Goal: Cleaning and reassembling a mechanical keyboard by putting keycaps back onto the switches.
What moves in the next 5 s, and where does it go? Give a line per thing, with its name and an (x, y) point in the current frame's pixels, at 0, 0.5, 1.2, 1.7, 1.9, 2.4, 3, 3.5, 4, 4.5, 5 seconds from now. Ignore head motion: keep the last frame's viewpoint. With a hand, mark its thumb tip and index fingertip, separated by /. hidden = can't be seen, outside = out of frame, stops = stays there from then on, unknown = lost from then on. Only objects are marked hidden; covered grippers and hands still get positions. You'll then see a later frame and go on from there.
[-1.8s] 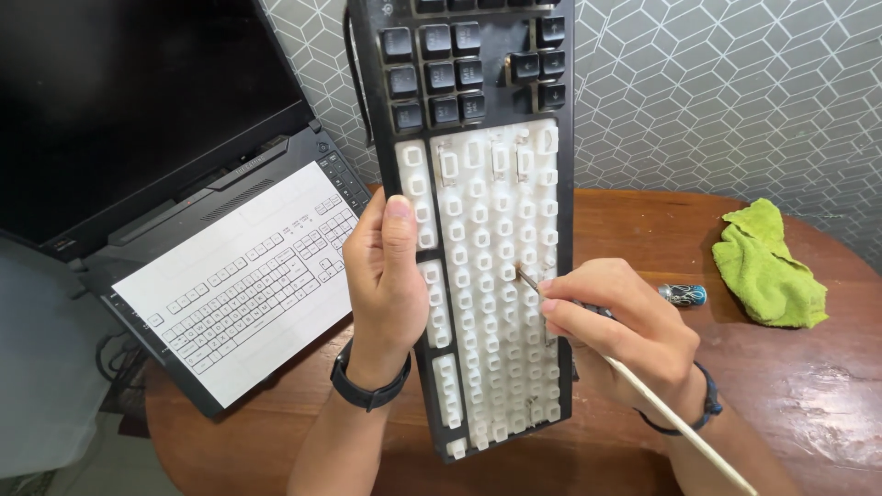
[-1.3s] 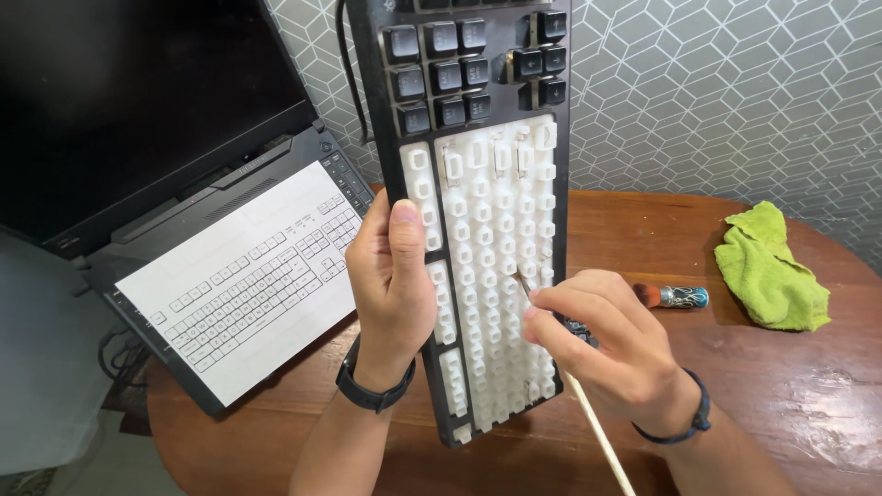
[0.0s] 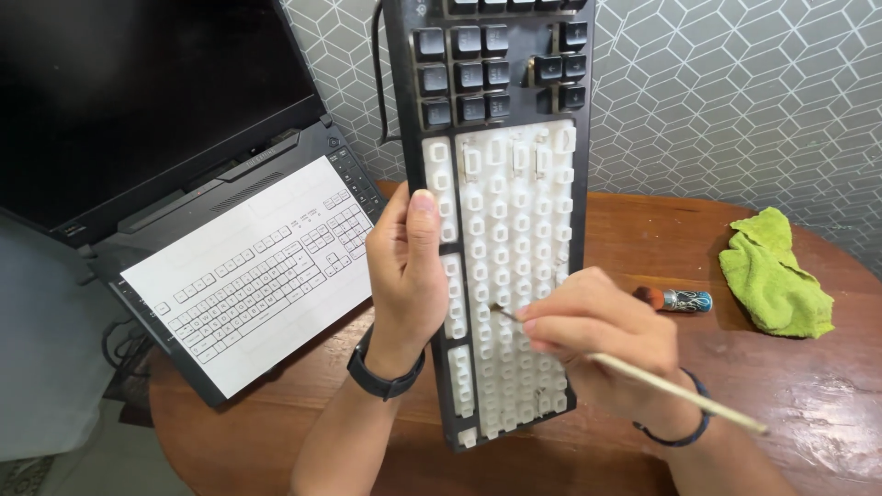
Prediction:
black mechanical keyboard: (502, 201) (496, 196) (452, 162) (454, 164) (445, 161) (443, 155) (454, 158) (453, 158) (444, 154) (450, 156) (456, 161)
thin paintbrush: (627, 368) (595, 355) (735, 201) (597, 266) (588, 274) stops
makeup brush with blue patterned handle: (674, 299) (674, 299) (674, 299) (674, 299) (674, 299) (674, 299) (671, 289) hidden hidden hidden (655, 262)
black keycap: (430, 43) (431, 44) (356, 26) (369, 29) (359, 24) (333, 35) (358, 19) (360, 21) (338, 24) (352, 29) (366, 30)
left hand: (422, 195)/(461, 198) (425, 190)/(462, 189) (376, 160)/(406, 179) (383, 161)/(417, 167) (374, 157)/(411, 162) (368, 155)/(406, 155) (377, 157)/(412, 173) (378, 158)/(413, 169) (365, 157)/(407, 160) (372, 159)/(411, 158) (381, 161)/(420, 169)
right hand: (525, 340)/(528, 326) (518, 339)/(526, 330) (698, 173)/(692, 166) (567, 265)/(576, 261) (653, 263)/(670, 227) (661, 267)/(674, 247) (674, 300)/(669, 282) (656, 270)/(630, 244) (663, 239)/(609, 246) (630, 237)/(592, 238) (569, 278)/(592, 242)

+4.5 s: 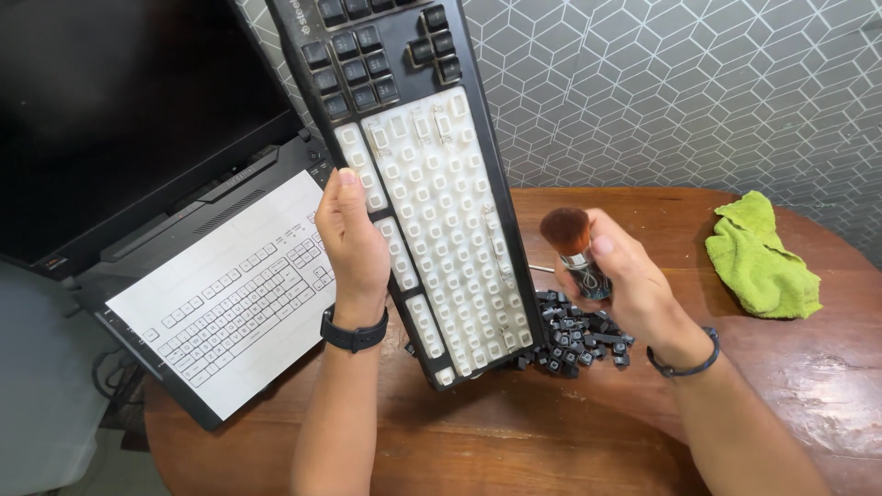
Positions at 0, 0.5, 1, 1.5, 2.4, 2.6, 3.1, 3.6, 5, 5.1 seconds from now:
black mechanical keyboard: (420, 168) (427, 173) (493, 193) (442, 173) (467, 185) (469, 182) (502, 199) (513, 197) (520, 199) (520, 199)
makeup brush with blue patterned handle: hidden (520, 257) (518, 241) (512, 350) (507, 261) (498, 297) (466, 219) (467, 222) hidden (545, 179)
black keycap: (317, 55) (331, 55) (460, 84) (339, 66) (396, 68) (403, 63) (485, 101) (494, 98) stops
left hand: (345, 175)/(384, 173) (353, 177)/(393, 182) (426, 196)/(456, 194) (375, 186)/(410, 186) (391, 191)/(428, 185) (401, 190)/(437, 187) (441, 208)/(467, 191) (457, 213)/(479, 202) stops
right hand: (597, 237)/(563, 240) (543, 280)/(563, 244) (544, 255)/(575, 216) (533, 381)/(533, 361) (547, 280)/(553, 233) (545, 322)/(526, 287) (570, 237)/(593, 199) (514, 228)/(538, 196) (621, 200)/(641, 190) (628, 194)/(644, 175)

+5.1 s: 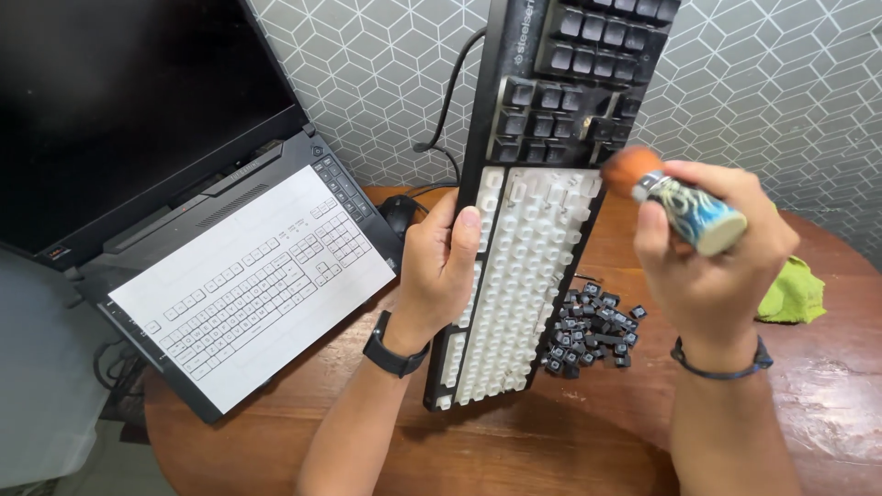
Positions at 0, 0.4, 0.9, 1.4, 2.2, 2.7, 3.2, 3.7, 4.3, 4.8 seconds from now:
black mechanical keyboard: (537, 196) (533, 196) (527, 197) (527, 195) (476, 179) (499, 178) (486, 177) (495, 179) (511, 184) (495, 184)
makeup brush with blue patterned handle: (671, 200) (629, 208) (618, 206) (553, 254) (511, 360) (498, 266) (533, 324) (490, 336) (485, 281) (558, 283)
black keycap: (520, 94) (546, 103) (528, 94) (514, 82) (405, 52) (443, 56) (419, 52) (442, 62) (464, 70) (442, 64)
left hand: (474, 211)/(491, 195) (487, 219)/(493, 186) (480, 215)/(489, 190) (465, 205)/(486, 185) (420, 186)/(445, 191) (434, 183)/(463, 186) (414, 175)/(447, 187) (432, 182)/(463, 185) (446, 191)/(474, 194) (425, 183)/(451, 202)
right hand: (654, 194)/(673, 174) (617, 206)/(636, 189) (604, 203)/(628, 177) (537, 261)/(551, 223) (517, 386)/(489, 354) (487, 287)/(492, 242) (525, 339)/(522, 299) (491, 361)/(476, 334) (470, 293)/(475, 258) (549, 295)/(529, 254)

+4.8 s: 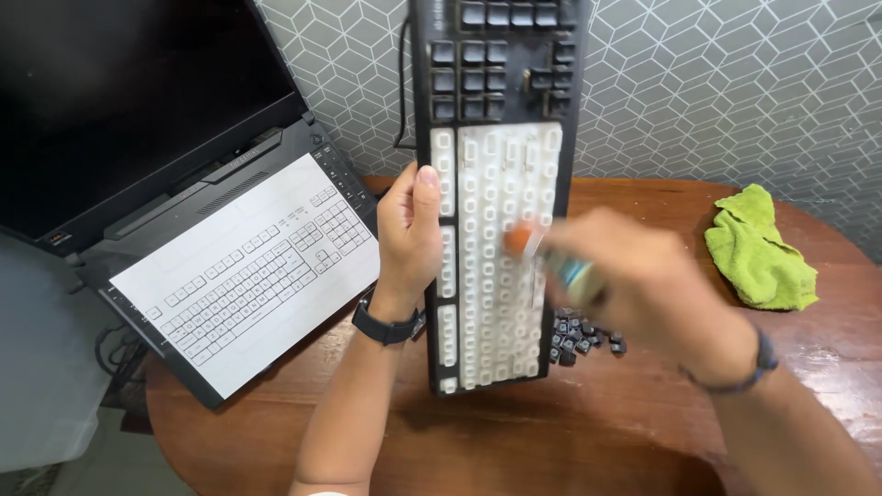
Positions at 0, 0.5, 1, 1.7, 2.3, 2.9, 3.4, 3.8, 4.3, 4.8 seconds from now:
black mechanical keyboard: (495, 172) (509, 179) (520, 193) (486, 183) (482, 183) (534, 223) (557, 198) (602, 178) (547, 167) (528, 163)
makeup brush with blue patterned handle: (554, 262) (547, 355) (576, 302) (567, 351) (639, 212) (668, 238) stops
black keycap: (442, 52) (474, 65) (503, 86) (438, 66) (438, 72) (534, 140) (608, 100) (711, 92) (661, 82) (643, 81)
left hand: (426, 171)/(451, 190) (444, 177)/(473, 177) (462, 192)/(483, 187) (420, 179)/(451, 182) (413, 179)/(442, 186) (458, 215)/(486, 207) (521, 150)/(518, 160) (385, 164)/(371, 144) (318, 173)/(377, 157) (304, 169)/(360, 153)
right hand: (547, 280)/(528, 239) (548, 387)/(523, 356) (565, 323)/(553, 287) (554, 370)/(533, 348) (628, 225)/(635, 191) (697, 185)/(645, 167) (722, 146)/(672, 114) (777, 172)/(741, 128) (710, 173)/(662, 158) (499, 359)/(488, 344)

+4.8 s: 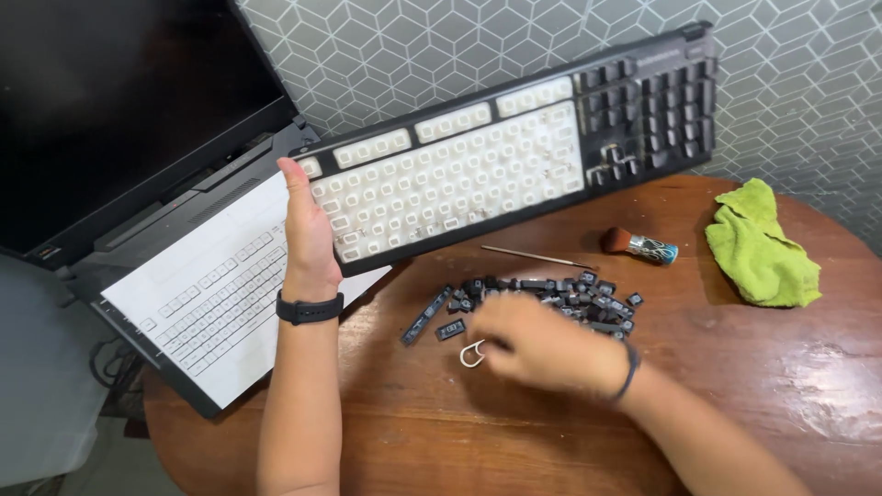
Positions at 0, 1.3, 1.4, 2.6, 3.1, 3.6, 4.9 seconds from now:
black mechanical keyboard: (513, 154) (560, 188) (565, 202) (518, 321) (482, 318) (471, 313) (499, 325)
white keycap puller: (473, 354) (774, 141) (777, 139) (551, 138) (619, 223) (543, 367) (481, 225)
black keycap: (627, 68) (660, 124) (666, 133) (493, 236) (443, 237) hidden (464, 242)
left hand: (281, 165)/(340, 148) (353, 167)/(369, 154) (375, 182)/(389, 187) (462, 305)/(485, 296) (442, 248)/(473, 260) (420, 226)/(460, 232) (447, 241)/(477, 253)
right hand: (487, 355)/(475, 340) (771, 147)/(768, 147) (781, 142)/(773, 142) (551, 150)/(553, 167) (606, 249)/(597, 223) (526, 409)/(550, 387) (486, 233)/(484, 222)

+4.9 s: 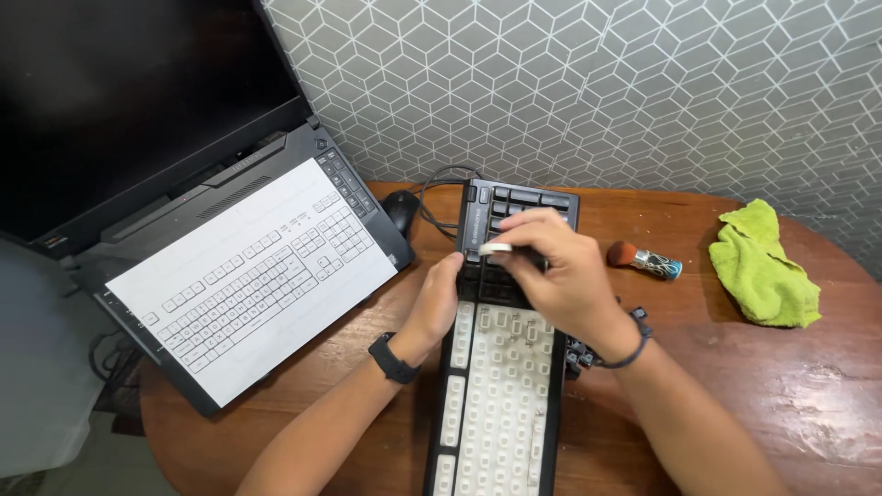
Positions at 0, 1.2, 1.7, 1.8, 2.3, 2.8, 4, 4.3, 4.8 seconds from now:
black mechanical keyboard: (506, 342) (508, 344) (504, 341) (504, 338) (487, 329) stops
white keycap puller: (496, 249) hidden (531, 210) (575, 180) (596, 271) (567, 275) (567, 283) (570, 279) (569, 276)
black keycap: (473, 256) hidden hidden hidden (569, 272) hidden hidden hidden hidden
left hand: (455, 255)/(485, 268) (457, 255)/(487, 264) (458, 259)/(481, 273) (454, 256)/(480, 266) (437, 244)/(458, 263) (439, 246)/(466, 262) stops
right hand: (498, 253)/(496, 242) (450, 253)/(484, 263) (552, 196)/(554, 223) (585, 192)/(589, 219) (592, 279)/(602, 272) (575, 290)/(565, 271) (567, 294)/(555, 272) (569, 286)/(571, 277) (567, 286)/(566, 269)

